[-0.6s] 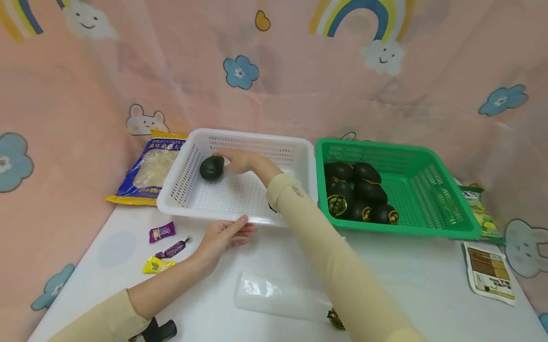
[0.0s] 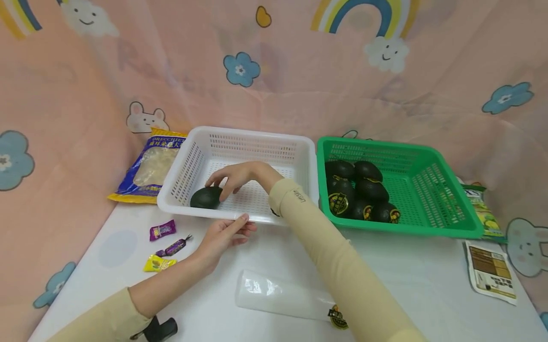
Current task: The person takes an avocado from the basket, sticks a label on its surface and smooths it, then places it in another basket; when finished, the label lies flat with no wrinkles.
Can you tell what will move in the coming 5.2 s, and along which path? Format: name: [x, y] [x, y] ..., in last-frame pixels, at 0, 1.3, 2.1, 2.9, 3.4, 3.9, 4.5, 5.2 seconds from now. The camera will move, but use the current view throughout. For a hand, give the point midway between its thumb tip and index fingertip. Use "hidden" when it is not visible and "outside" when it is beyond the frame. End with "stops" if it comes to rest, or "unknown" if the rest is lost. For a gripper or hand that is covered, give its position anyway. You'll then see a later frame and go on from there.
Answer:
dark green avocado: [205, 199] [326, 257] [331, 267] [332, 264] [332, 264] [332, 264] [332, 266] [339, 271]
round black and gold label: [338, 317] [338, 317] [338, 317] [333, 293] [329, 274] [334, 267] [328, 268] [334, 270]
glossy white label backing sheet: [289, 298] [289, 298] [289, 298] [295, 288] [285, 300] stops
left hand: [253, 222] [253, 221] [278, 239] [301, 294] [318, 276] [326, 267] [333, 268] [345, 272]
right hand: [213, 194] [321, 257] [325, 267] [343, 290] [341, 269] [349, 267] [340, 269] [374, 225]

